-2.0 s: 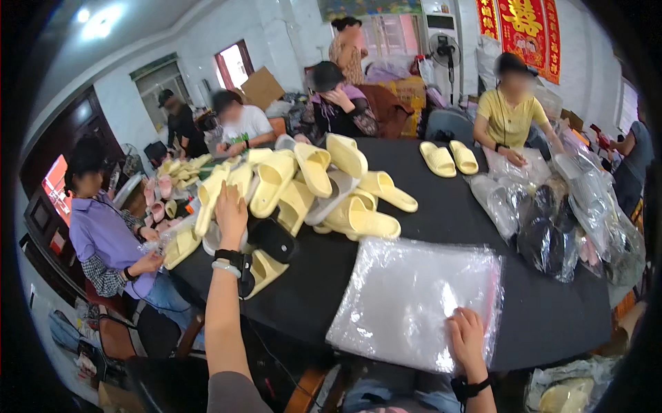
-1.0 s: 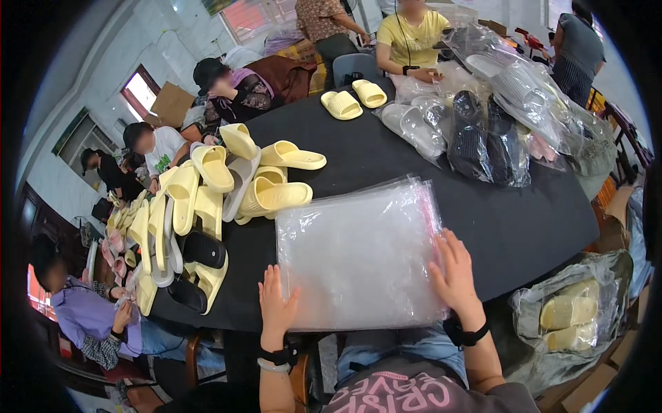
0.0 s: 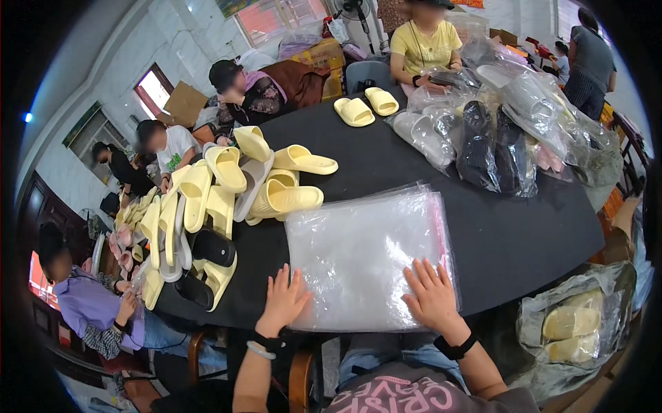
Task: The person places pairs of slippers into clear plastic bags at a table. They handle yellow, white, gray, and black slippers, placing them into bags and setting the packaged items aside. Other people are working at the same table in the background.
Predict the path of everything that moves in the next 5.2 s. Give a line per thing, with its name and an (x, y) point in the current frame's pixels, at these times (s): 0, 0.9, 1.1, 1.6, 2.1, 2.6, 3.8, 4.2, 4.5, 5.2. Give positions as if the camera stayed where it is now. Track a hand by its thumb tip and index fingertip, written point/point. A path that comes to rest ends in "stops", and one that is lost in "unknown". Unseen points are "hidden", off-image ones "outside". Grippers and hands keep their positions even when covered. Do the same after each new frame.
pair of yellow slippers: (572, 329) (572, 329) (572, 329) (572, 329) (572, 329) (578, 327) (421, 246) (372, 270) stops
clear plastic bag: (576, 326) (576, 326) (576, 326) (576, 326) (576, 326) (582, 327) (411, 229) (394, 265) (395, 265) (386, 269)
left hand: (307, 293)/(296, 267) (285, 217)/(283, 216) (296, 220)/(290, 214) (350, 300)/(350, 279) (359, 300)/(352, 274) (361, 302)/(354, 276) (369, 305)/(357, 281) (353, 301)/(359, 276) (365, 309)/(357, 283) (307, 291)/(304, 278)
right hand: (407, 295)/(411, 269) (397, 291)/(402, 266) (397, 291)/(402, 265) (393, 290)/(397, 265) (435, 281)/(440, 253) (564, 332)/(585, 327) (466, 205)/(473, 207) (412, 280)/(415, 264) (459, 267)/(461, 258) (454, 305)/(434, 307)

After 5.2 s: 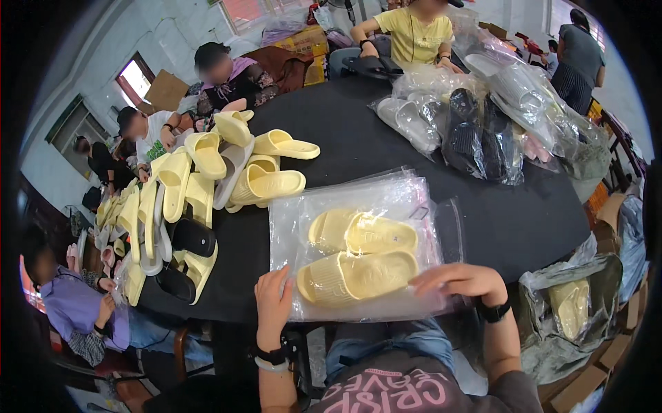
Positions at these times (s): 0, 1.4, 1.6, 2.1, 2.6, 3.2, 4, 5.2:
pair of yellow slippers: (359, 258) (431, 255) (429, 254) (449, 240) (319, 283) (362, 254) (288, 252) (243, 249)
clear plastic bag: (372, 256) (358, 253) (353, 255) (356, 254) stops
left hand: (289, 281)/(286, 267) (286, 254)/(277, 236) (280, 265)/(270, 248) (306, 280)/(298, 258) (318, 286)/(303, 261) (306, 282)/(287, 254) (296, 271)/(284, 255) (243, 256)/(240, 244)
right hand: (443, 292)/(422, 295) (437, 266)/(430, 255) (437, 264)/(431, 253) (465, 247)/(462, 239) (364, 309)/(357, 285) (405, 277)/(411, 247) (405, 282)/(408, 255) (409, 277)/(412, 254)

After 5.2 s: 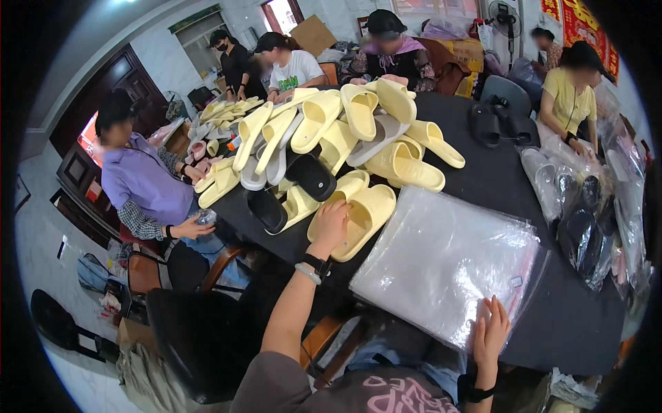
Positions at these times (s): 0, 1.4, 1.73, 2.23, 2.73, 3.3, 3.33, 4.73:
pair of yellow slippers: (354, 214) (341, 206) (333, 197) stops
left hand: (347, 220)/(351, 207) (354, 231)/(340, 210) (345, 221)/(332, 201) (372, 249)/(365, 233) (379, 262)/(371, 237) (430, 301)/(433, 273) stops
right hand: (482, 318)/(494, 299) (477, 321)/(490, 300) (474, 320)/(487, 300) (475, 323)/(489, 300) (495, 310)/(518, 292) (472, 332)/(482, 311) (470, 332)/(479, 312) outside

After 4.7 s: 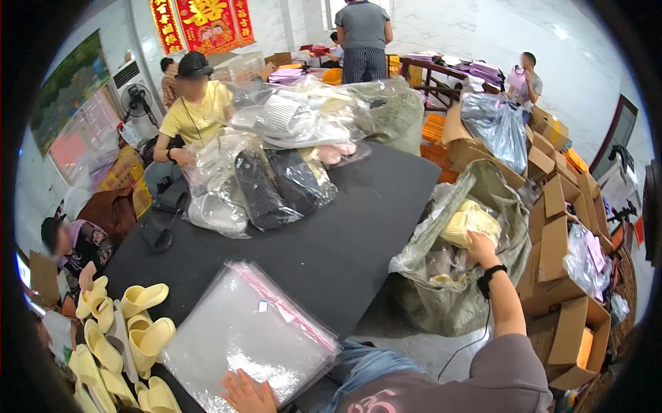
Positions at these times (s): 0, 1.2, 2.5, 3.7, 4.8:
pair of yellow slippers: (471, 225) (182, 332) (231, 352) (247, 345) (244, 385)
clear plastic bag: (472, 223) (181, 330) (237, 351) (241, 354) (241, 345)
left hand: (266, 384)/(239, 371) (270, 378)/(244, 369) (231, 396)/(209, 387) (236, 393)/(213, 388) (250, 398)/(226, 389)
right hand: (470, 248)/(467, 232) (257, 332)/(223, 344) (278, 335)/(289, 328) (256, 354)/(251, 350) (255, 397)/(242, 390)

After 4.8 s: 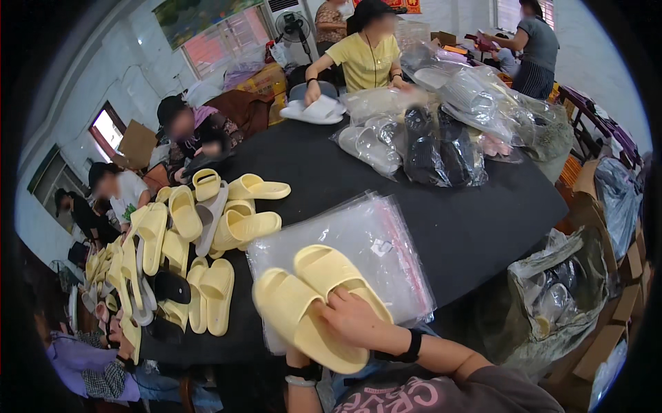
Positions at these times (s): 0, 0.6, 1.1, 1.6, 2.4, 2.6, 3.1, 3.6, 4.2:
pair of yellow slippers: (321, 305) (365, 274) (364, 274) (365, 274) (348, 279) (354, 280) (346, 279) (246, 283) (140, 240)
left hand: (308, 320)/(292, 301) (277, 304)/(258, 282) (283, 270)/(269, 253) (305, 299)/(293, 277) (296, 308)/(284, 295) (319, 314)/(304, 295) (352, 297)/(339, 276) (249, 297)/(239, 290) (166, 237)/(155, 226)
right hand: (326, 320)/(319, 308) (358, 289)/(352, 271) (353, 288)/(348, 268) (352, 286)/(349, 268) (345, 297)/(338, 272) (376, 280)/(382, 251) (385, 282)/(381, 262) (392, 284)/(388, 263) (390, 285)/(388, 264)

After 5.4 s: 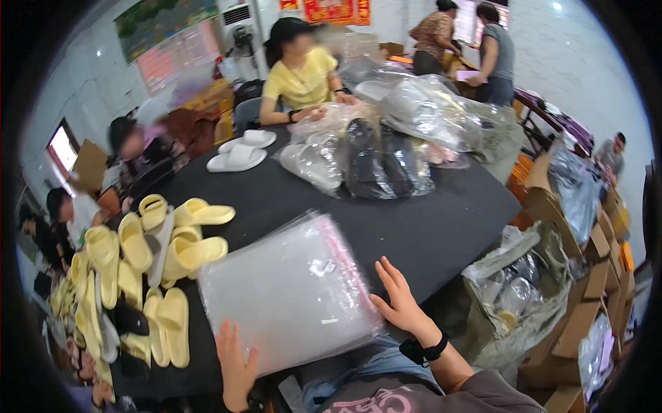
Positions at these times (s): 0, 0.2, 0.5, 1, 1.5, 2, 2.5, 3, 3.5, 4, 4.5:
pair of gray slippers in a clear bag: (509, 294) (509, 294) (509, 294) (503, 292) (500, 296) (561, 218) (396, 268) (288, 300) (308, 288) (297, 294) (293, 292)
left hand: (256, 347)/(235, 324) (284, 341)/(268, 317) (287, 335)/(274, 314) (286, 333)/(273, 313) (287, 333)/(273, 313) (290, 335)/(274, 314) (292, 332)/(276, 313) (297, 338)/(270, 314) (294, 337)/(262, 313) unknown
right hand: (374, 298)/(382, 264) (433, 285)/(449, 252) (512, 292)/(521, 276) (518, 298)/(523, 290) (523, 289)/(525, 283) (585, 235)/(582, 221) (406, 181)/(378, 178) (268, 274)/(236, 256) (340, 287)/(333, 263) (304, 298)/(290, 287) (309, 314)/(293, 307)

